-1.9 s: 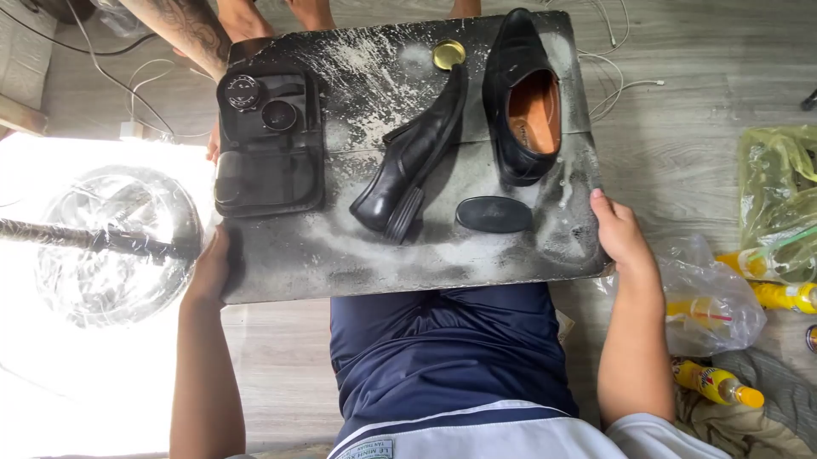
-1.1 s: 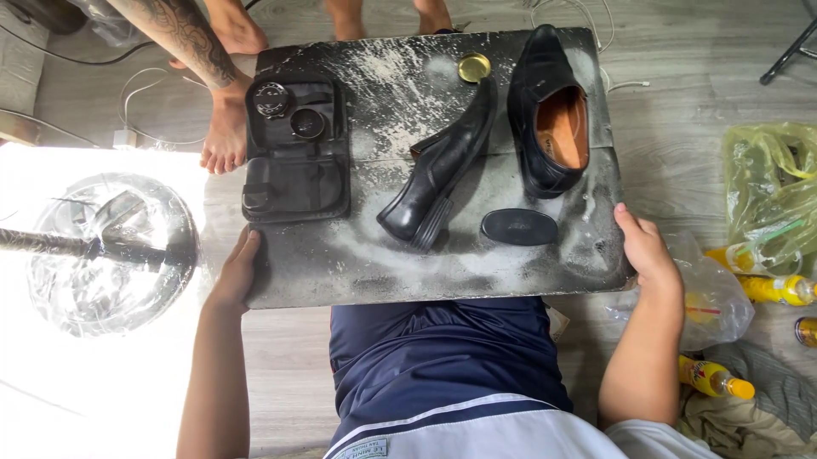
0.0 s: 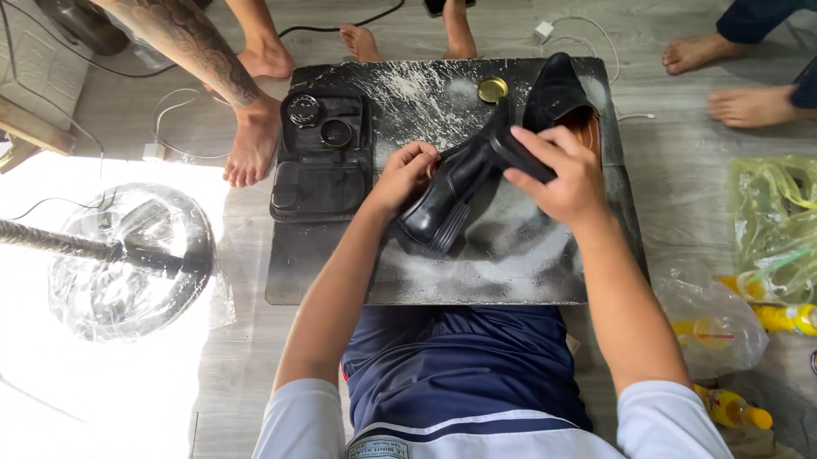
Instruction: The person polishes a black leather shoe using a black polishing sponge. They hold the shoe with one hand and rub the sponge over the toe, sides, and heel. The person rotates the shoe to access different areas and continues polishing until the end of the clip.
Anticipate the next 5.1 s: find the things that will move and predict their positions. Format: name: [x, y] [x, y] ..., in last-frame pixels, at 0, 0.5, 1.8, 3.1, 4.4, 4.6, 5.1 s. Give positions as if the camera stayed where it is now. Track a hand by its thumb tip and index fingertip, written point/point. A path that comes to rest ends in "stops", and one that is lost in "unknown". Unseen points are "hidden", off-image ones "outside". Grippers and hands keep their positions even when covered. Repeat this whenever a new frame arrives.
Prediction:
black oval polishing brush: [522, 156] [511, 152] [460, 187] [481, 159] [502, 139] [474, 175] [490, 155]
left hand: [435, 152]/[437, 156] [439, 170]/[449, 145] [438, 174]/[436, 135] [441, 167]/[444, 148] stops
right hand: [503, 173]/[512, 132] [487, 168]/[527, 133] [453, 204]/[462, 178] [469, 177]/[483, 148] [490, 155]/[506, 132] [464, 193]/[474, 167] [476, 176]/[489, 142]

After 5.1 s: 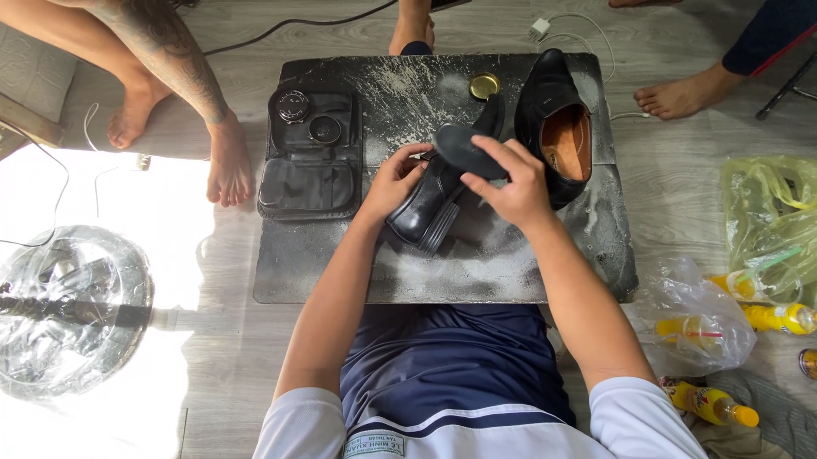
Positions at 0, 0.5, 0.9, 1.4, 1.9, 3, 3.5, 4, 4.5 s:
black oval polishing brush: [472, 152] [483, 141] [482, 152] [479, 148] [494, 136] [496, 138] [494, 135] [466, 156] [454, 173]
left hand: [426, 168]/[431, 144] [425, 168]/[431, 145] [424, 167]/[431, 144] [432, 169]/[438, 142] [439, 183]/[435, 145] [430, 172]/[434, 144] [430, 168]/[436, 144] stops
right hand: [460, 173]/[472, 139] [473, 161]/[483, 129] [469, 177]/[480, 142] [468, 170]/[490, 125] [482, 155]/[511, 116] [482, 154]/[496, 131] [478, 151]/[494, 126] [454, 177]/[465, 153] [446, 190]/[452, 168]

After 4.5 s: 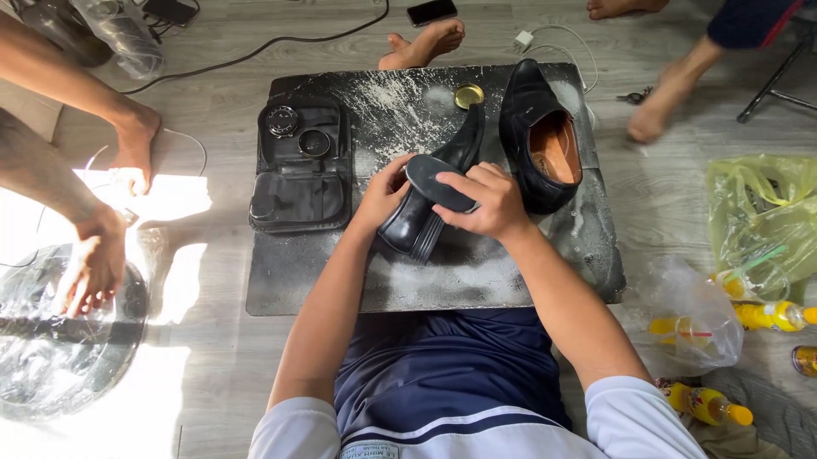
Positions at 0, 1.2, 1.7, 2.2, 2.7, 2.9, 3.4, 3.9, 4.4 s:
black leather shoe: [424, 201] [439, 186] [435, 185] [427, 196] [435, 186] [430, 200] [425, 212] [427, 195] [427, 198]
black oval polishing brush: [442, 184] [470, 158] [486, 140] [450, 173] [477, 145] [451, 178] [439, 188] [461, 166] [474, 155]
left hand: [414, 179]/[421, 156] [419, 178]/[425, 155] [419, 177]/[425, 153] [410, 180]/[420, 158] [416, 178]/[427, 155] [416, 179]/[425, 155] [418, 184]/[426, 157] [401, 173]/[398, 145] [337, 163]/[295, 130]
right hand: [435, 200]/[440, 178] [462, 181]/[467, 150] [472, 159]/[486, 131] [447, 193]/[451, 165] [480, 158]/[488, 123] [445, 197]/[451, 155] [429, 202]/[439, 169] [455, 181]/[463, 149] [463, 168]/[481, 134]

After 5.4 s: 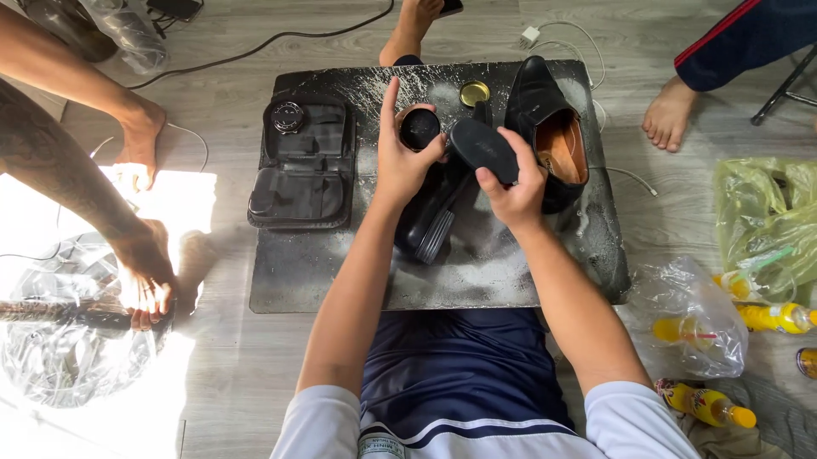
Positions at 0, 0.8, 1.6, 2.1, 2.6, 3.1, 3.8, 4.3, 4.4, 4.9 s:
black leather shoe: [442, 191] [442, 191] [442, 191] [442, 191] [442, 191] [442, 191] [442, 191] [442, 191] [426, 201] [458, 202]
black oval polishing brush: [485, 150] [441, 157] [442, 162] [437, 163] [445, 159] [494, 139] [521, 133] [451, 171] [447, 179] [443, 182]
open round tin of black polish: [419, 129] [407, 148] [404, 155] [408, 156] [409, 155] [397, 144] [333, 160] [324, 165] stops
left hand: [442, 142]/[394, 80] [393, 144]/[406, 113] [388, 164]/[405, 124] [399, 174]/[410, 131] [388, 167]/[409, 127] [358, 142]/[393, 120] [361, 145]/[325, 124] [376, 142]/[375, 140] [396, 154]/[394, 150] [387, 148]/[438, 172]
right hand: [479, 169]/[500, 132] [432, 178]/[452, 131] [424, 190]/[447, 138] [421, 186]/[434, 140] [435, 179]/[443, 137] [532, 130]/[481, 149] [558, 137]/[524, 107] [452, 188]/[430, 152] [443, 202]/[422, 162] [410, 206]/[424, 170]

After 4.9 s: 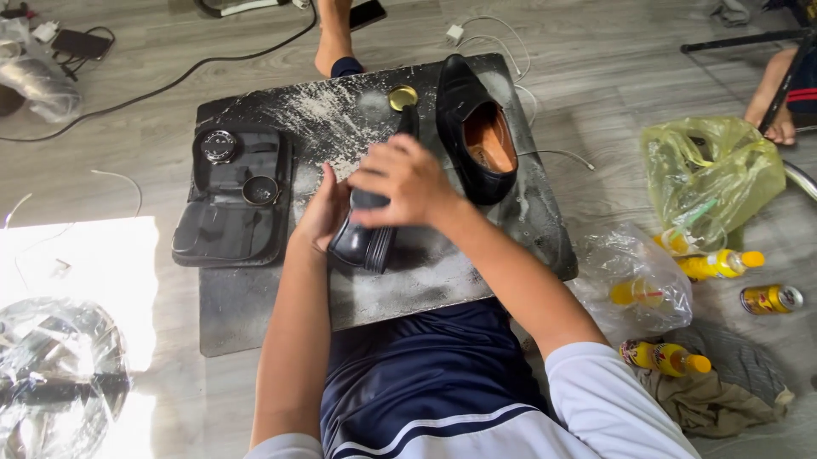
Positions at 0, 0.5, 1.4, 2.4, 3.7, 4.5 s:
black leather shoe: [378, 210] [366, 186] [354, 210] [345, 211] [358, 209] [360, 201]
black oval polishing brush: [375, 191] [368, 240] [369, 210] [376, 203] [394, 154] [376, 210]
left hand: [319, 164]/[376, 181] [307, 163]/[354, 187] [311, 164]/[357, 188] [321, 153]/[378, 170] [323, 164]/[390, 183] [324, 165]/[387, 182]
right hand: [346, 219]/[354, 181] [342, 264]/[337, 238] [340, 239]/[337, 213] [344, 226]/[346, 194] [367, 166]/[371, 137] [344, 230]/[354, 206]

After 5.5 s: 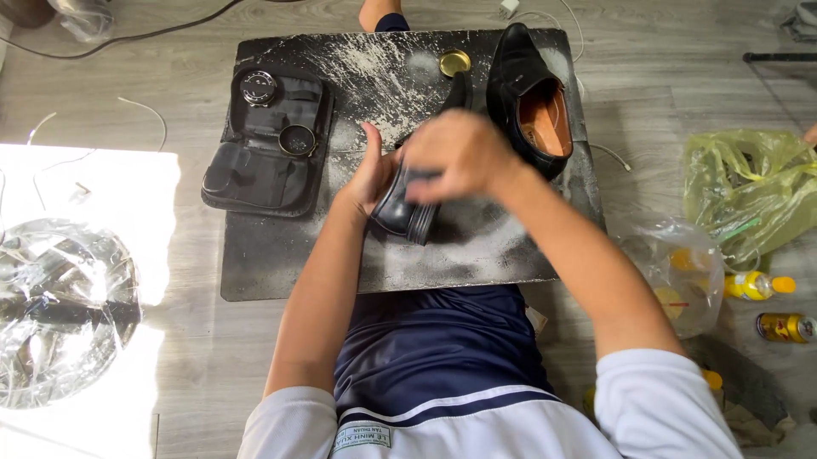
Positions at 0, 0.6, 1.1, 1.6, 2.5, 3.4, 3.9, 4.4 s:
black leather shoe: [415, 172] [423, 147] [421, 172] [421, 171] [420, 165] [427, 142] [417, 174] [419, 169]
black oval polishing brush: [431, 170] [401, 217] [422, 144] [427, 132] [436, 129] [395, 206] [437, 143] [450, 119]
left hand: [358, 123]/[430, 140] [365, 125]/[428, 146] [360, 121]/[427, 142] [357, 123]/[423, 144] [361, 121]/[416, 153] stops
right hand: [400, 188]/[400, 162] [375, 241]/[374, 215] [391, 159]/[395, 133] [421, 146]/[420, 125] [407, 135]/[432, 85] [374, 243]/[379, 208] [404, 167]/[408, 139] [408, 151]/[424, 111]

